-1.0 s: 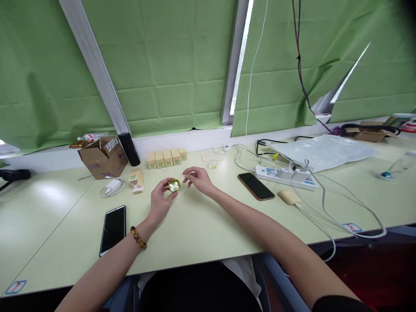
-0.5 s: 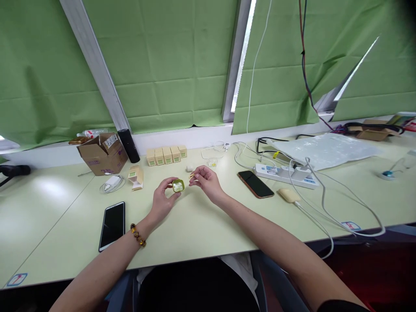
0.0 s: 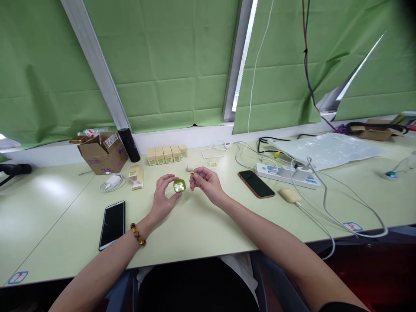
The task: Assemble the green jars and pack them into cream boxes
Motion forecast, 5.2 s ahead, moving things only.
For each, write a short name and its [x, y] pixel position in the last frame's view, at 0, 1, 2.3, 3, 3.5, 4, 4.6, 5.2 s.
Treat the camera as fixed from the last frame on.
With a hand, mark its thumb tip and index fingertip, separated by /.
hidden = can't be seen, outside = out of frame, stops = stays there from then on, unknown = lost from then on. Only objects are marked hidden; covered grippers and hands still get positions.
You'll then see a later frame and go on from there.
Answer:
green square jar cap: [179, 185] [182, 190] [180, 186] [185, 183] [184, 186] [183, 186] [187, 180] [183, 186]
small gold loop fitting: [192, 174] hidden hidden hidden [178, 186] hidden hidden hidden
left hand: [181, 192]/[178, 180] [183, 195]/[184, 183] [181, 192]/[182, 179] [176, 187]/[176, 187] [180, 188]/[179, 190] [179, 187]/[178, 189] [173, 184]/[172, 182] [182, 191]/[181, 180]
right hand: [193, 175]/[193, 175] [190, 188]/[184, 188] [190, 190]/[183, 181] [186, 190]/[186, 178] [186, 192]/[185, 182] [185, 191]/[185, 181] [187, 187]/[189, 175] [189, 192]/[185, 185]

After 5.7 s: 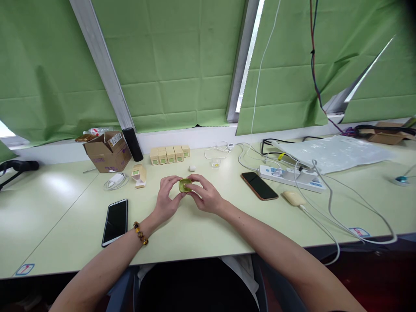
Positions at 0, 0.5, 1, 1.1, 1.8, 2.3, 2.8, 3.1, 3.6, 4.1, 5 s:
green square jar cap: [185, 185] [185, 186] [185, 187] [185, 187] [185, 186] [180, 182] stops
white jar insert: [192, 167] [192, 167] [192, 167] [192, 167] [192, 167] [192, 167] [192, 167] [191, 168] [190, 168] [201, 172] [192, 178]
left hand: [184, 190]/[183, 180] [184, 191]/[183, 181] [184, 191]/[182, 181] [184, 192]/[182, 181] [184, 192]/[182, 181] [181, 188]/[177, 178] [176, 185]/[172, 175] [176, 185]/[172, 175] [176, 184]/[171, 175] [180, 188]/[172, 179] [178, 188]/[174, 173]
right hand: [191, 193]/[183, 188] [191, 192]/[182, 187] [192, 192]/[183, 187] [192, 192]/[183, 188] [192, 193]/[183, 189] [191, 188]/[191, 174] [200, 175]/[198, 164] [194, 172]/[191, 166] [193, 173]/[194, 166] [203, 171]/[194, 169] [193, 181]/[190, 179]

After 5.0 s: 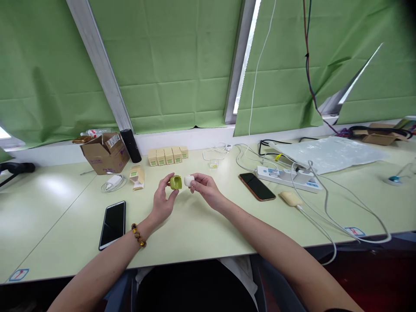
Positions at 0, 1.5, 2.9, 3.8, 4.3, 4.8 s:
white jar insert: [188, 180] [185, 187] [184, 190] [181, 190] stops
left hand: [177, 189]/[172, 174] [183, 194]/[180, 181] [181, 191]/[188, 187] [185, 192]/[185, 183] [183, 191]/[186, 185] [185, 190]/[188, 187]
right hand: [191, 182]/[188, 180] [182, 189]/[180, 190] [184, 194]/[180, 186] stops

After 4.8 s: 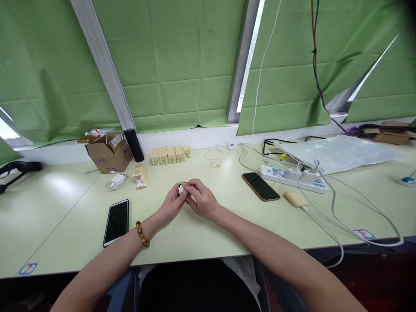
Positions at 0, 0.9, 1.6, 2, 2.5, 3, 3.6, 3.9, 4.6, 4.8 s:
green square jar cap: [181, 188] [182, 187] [182, 188] [183, 187] [177, 181] [175, 180] [169, 179] stops
white jar insert: [183, 189] [185, 187] [185, 188] [185, 186] [177, 180] [175, 179] [169, 178] stops
clear plastic jar body: [216, 164] [216, 164] [216, 164] [216, 164] [216, 164] [218, 165] [192, 175] [193, 177] [193, 184] [192, 184]
left hand: [187, 190]/[191, 186] [179, 186]/[187, 181] [180, 185]/[187, 185] [179, 184]/[186, 183] [172, 179]/[178, 179] [170, 179]/[176, 178] [164, 178]/[169, 178] stops
right hand: [188, 194]/[181, 186] [188, 192]/[183, 184] [189, 192]/[182, 184] [185, 193]/[185, 177] [206, 175]/[207, 171] [218, 169]/[216, 164] [195, 173]/[196, 177] [201, 172]/[196, 180] [197, 192]/[196, 179] [199, 190]/[195, 175]

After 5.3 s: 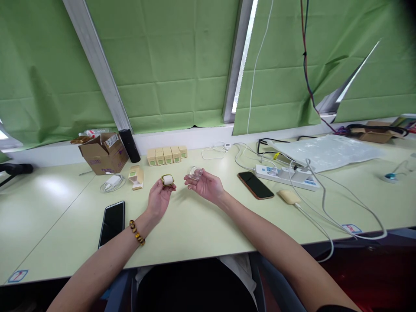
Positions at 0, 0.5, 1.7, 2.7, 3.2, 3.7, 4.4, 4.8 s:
green square jar cap: [168, 180] [167, 180] [175, 181] [179, 185] [182, 185] [185, 181] [192, 174] [197, 171]
small gold loop fitting: hidden hidden [169, 180] [174, 183] [178, 183] [183, 179] [191, 169] [195, 165]
white jar insert: [168, 179] [170, 179] [181, 182] hidden hidden hidden [193, 179] [197, 175]
clear plastic jar body: [194, 174] [194, 174] [186, 185] [185, 188] [185, 189] [189, 185] [193, 180] [197, 176]
left hand: [162, 179]/[167, 180] [165, 179]/[166, 174] [175, 186]/[168, 175] [179, 190]/[171, 176] [180, 191]/[173, 176] [177, 190]/[176, 181] [177, 191]/[178, 184] [177, 192]/[178, 185]
right hand: [201, 167]/[196, 175] [195, 177]/[197, 167] [180, 192]/[186, 181] [178, 197]/[185, 184] [178, 195]/[186, 183] [180, 191]/[190, 179] [198, 169]/[193, 171] [203, 166]/[197, 168]

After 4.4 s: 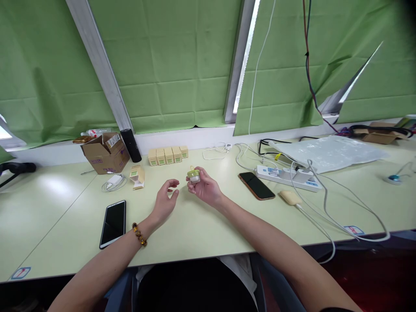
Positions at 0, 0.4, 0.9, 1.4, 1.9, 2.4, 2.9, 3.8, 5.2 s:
open cream box: [136, 177] [136, 177] [136, 177] [138, 176] [150, 163] [180, 167] [186, 174] [179, 182] [178, 178]
left hand: [178, 190]/[179, 184] [178, 192]/[179, 185] [172, 185]/[173, 179] [145, 173]/[134, 163] [152, 171]/[146, 161] [180, 183]/[174, 171] [176, 182]/[171, 174] [178, 185]/[171, 174] [173, 177]/[169, 172]
right hand: [199, 169]/[194, 171] [204, 166]/[198, 168] [192, 179]/[198, 172] [190, 184]/[195, 171] [185, 189]/[194, 170] [192, 188]/[179, 176] [194, 186]/[189, 180] [190, 188]/[190, 182] [192, 184]/[183, 175]

